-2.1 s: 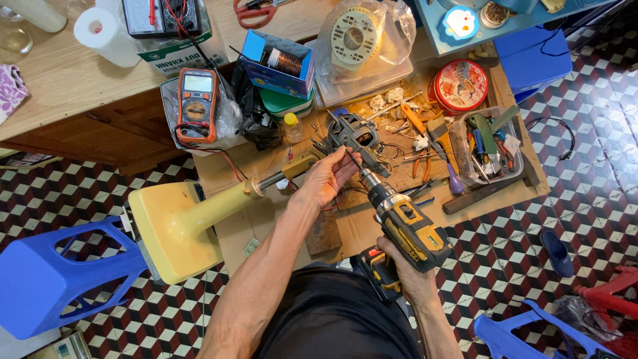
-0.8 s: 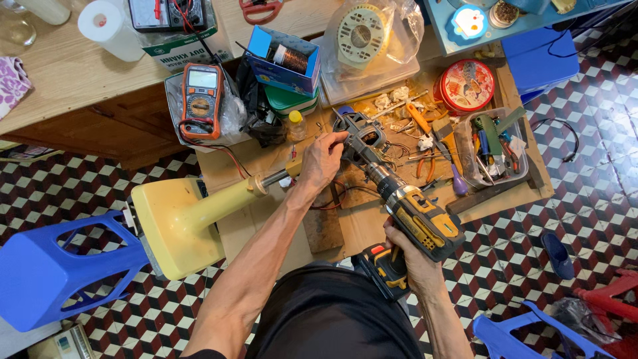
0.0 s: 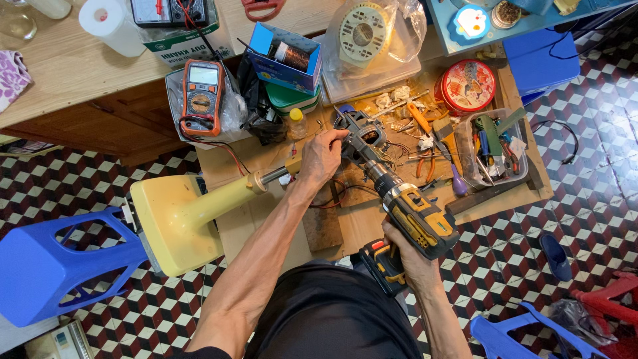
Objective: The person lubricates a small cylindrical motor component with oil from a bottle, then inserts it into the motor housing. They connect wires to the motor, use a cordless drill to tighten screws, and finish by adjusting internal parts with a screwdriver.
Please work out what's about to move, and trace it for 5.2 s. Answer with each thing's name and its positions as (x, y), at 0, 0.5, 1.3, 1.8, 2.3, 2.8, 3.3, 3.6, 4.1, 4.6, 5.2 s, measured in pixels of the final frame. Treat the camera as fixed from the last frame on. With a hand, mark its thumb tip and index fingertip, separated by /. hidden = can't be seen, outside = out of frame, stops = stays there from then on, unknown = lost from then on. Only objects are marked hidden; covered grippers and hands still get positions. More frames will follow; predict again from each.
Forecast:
yellow and black cordless drill: (418, 216) (413, 219) (422, 232) (511, 301) (560, 277) (557, 200) (556, 197) (551, 207) (545, 219) (550, 215) (539, 228)
left hand: (337, 140)/(345, 132) (336, 141)/(344, 133) (330, 150)/(334, 136) (405, 200)/(403, 195) (420, 156)/(415, 155) (438, 181)/(434, 175) (415, 177)/(415, 170) (396, 172)/(399, 169) (399, 169)/(400, 171) (406, 164)/(409, 170) (406, 186)/(375, 156)
right hand: (386, 227)/(387, 221) (383, 227)/(385, 219) (397, 246)/(401, 240) (478, 303)/(485, 288) (524, 275)/(525, 263) (538, 226)/(531, 210) (526, 224)/(511, 203) (519, 235)/(505, 211) (508, 244)/(501, 221) (512, 238)/(500, 218) (512, 244)/(504, 212)

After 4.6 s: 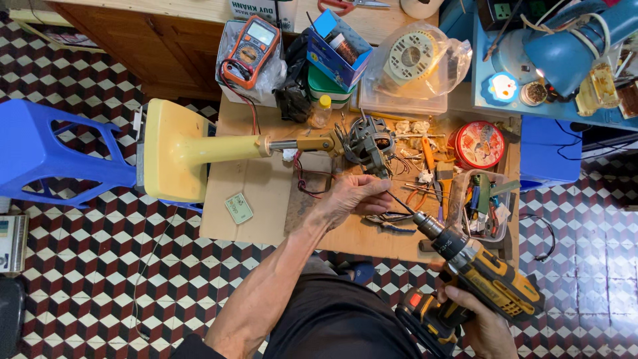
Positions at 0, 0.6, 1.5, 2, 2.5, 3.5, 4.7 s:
yellow and black cordless drill: (488, 278) (476, 286) (544, 249) (539, 247) (519, 256) (499, 274) (434, 288)
left hand: (384, 183)/(385, 190) (377, 205)/(361, 168) (384, 182)/(381, 134) (382, 172)/(390, 131) (376, 166)/(365, 118) (361, 143)/(362, 110) (366, 163)/(354, 104)
right hand: (449, 286)/(446, 266) (447, 291)/(452, 262) (511, 256)/(511, 230) (509, 254)/(506, 231) (489, 260)/(490, 234) (454, 271)/(457, 250) (392, 278)/(402, 261)

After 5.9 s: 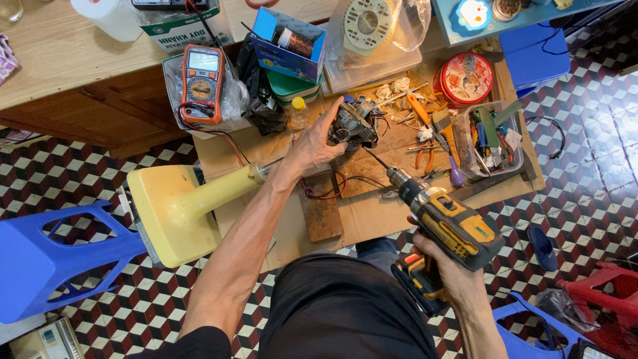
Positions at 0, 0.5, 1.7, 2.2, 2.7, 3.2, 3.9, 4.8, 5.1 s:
yellow and black cordless drill: (451, 224) (415, 211) (392, 214) (360, 207) (361, 202) (361, 210) (368, 206) (368, 201) (368, 200)
left hand: (346, 147)/(340, 95) (349, 149)/(343, 97) (348, 155)/(345, 105) (344, 159)/(360, 112) (357, 160)/(367, 131) (352, 134)/(348, 120) (362, 143)/(344, 98) (365, 142)/(347, 92) (364, 142)/(346, 92)
right hand: (418, 236)/(418, 221) (392, 230)/(396, 223) (375, 233)/(393, 199) (357, 227)/(383, 177) (351, 222)/(383, 176) (356, 230)/(386, 186) (365, 225)/(386, 180) (358, 222)/(386, 172) (359, 218)/(386, 171)

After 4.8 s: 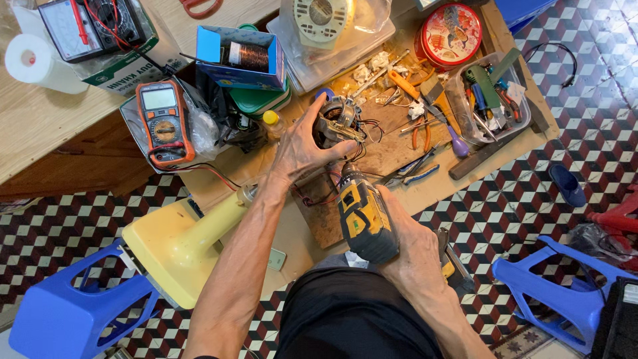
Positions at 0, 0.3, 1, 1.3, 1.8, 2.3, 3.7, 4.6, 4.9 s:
yellow and black cordless drill: (367, 219) (366, 218) (364, 214) (362, 216) (426, 234) (508, 101) (540, 66) (530, 57) (530, 57)
grey fan motor on a yellow stand: (339, 123) (339, 122) (341, 120) (342, 120) (342, 116) (356, 105) (362, 100) (363, 95) (362, 90)
left hand: (351, 149)/(320, 93) (349, 150)/(318, 93) (353, 147)/(321, 94) (352, 145)/(322, 94) (346, 139)/(320, 93) (362, 132)/(324, 83) (363, 121)/(323, 90) (365, 116)/(324, 86) (366, 111)/(325, 82)
right hand: (361, 243)/(379, 184) (361, 239)/(379, 182) (360, 237)/(382, 175) (368, 240)/(378, 178) (424, 262)/(444, 197) (524, 116)/(544, 65) (525, 102)/(538, 95) (467, 136)/(479, 120) (464, 124)/(472, 112)

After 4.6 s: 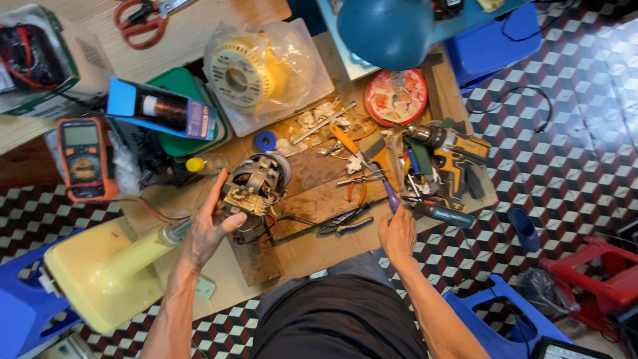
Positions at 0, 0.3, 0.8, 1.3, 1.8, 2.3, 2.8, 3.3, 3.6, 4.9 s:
grey fan motor on a yellow stand: (254, 188) (255, 182) (240, 192) (240, 191) (237, 193) (237, 194) (239, 193) (226, 196) (218, 195) (226, 197)
purple-handled screwdriver: (390, 193) (393, 187) (390, 237) (324, 215) (310, 212) (307, 213) (299, 195) (303, 197) (306, 198) (314, 203)
left hand: (243, 219)/(222, 171) (245, 214)/(226, 165) (246, 223)/(222, 161) (250, 227)/(228, 163) (248, 228)/(223, 163) (246, 230)/(225, 165) (252, 228)/(224, 164) (251, 231)/(217, 169) (245, 232)/(213, 171) (228, 239)/(206, 173)
right hand: (384, 214)/(400, 198) (386, 200)/(396, 188) (379, 276)/(375, 261) (281, 253)/(289, 225) (268, 244)/(276, 221) (262, 244)/(269, 220) (260, 233)/(266, 226) (251, 230)/(262, 218) (253, 228)/(265, 215) (257, 230)/(274, 212)

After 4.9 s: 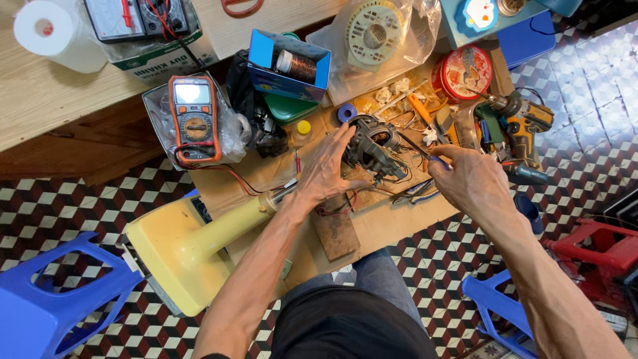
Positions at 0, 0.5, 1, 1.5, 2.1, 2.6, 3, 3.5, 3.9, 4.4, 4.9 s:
grey fan motor on a yellow stand: (372, 147) (379, 148) (382, 145) (380, 139) (380, 138) (381, 137) (375, 136) (376, 135) (376, 136) (376, 137) (378, 143)
purple-handled screwdriver: (432, 159) (433, 157) (433, 153) (406, 169) (405, 167) (390, 163) (395, 161) (398, 155) (392, 152) (386, 155) (426, 176)
left hand: (369, 189)/(351, 124) (379, 180)/(371, 120) (380, 171)/(377, 118) (380, 170)/(377, 116) (380, 169)/(377, 114) (380, 167)/(369, 111) (404, 170)/(363, 116) (401, 166)/(364, 121) (403, 165)/(365, 123) (400, 168)/(365, 125) (397, 170)/(363, 119)
right hand: (432, 163)/(435, 152) (433, 161)/(433, 152) (433, 158)/(435, 147) (399, 172)/(403, 157) (399, 172)/(402, 158) (389, 170)/(393, 163) (392, 166)/(393, 149) (395, 170)/(391, 153) (389, 168)/(387, 155) (388, 164)/(393, 156) (427, 179)/(441, 161)

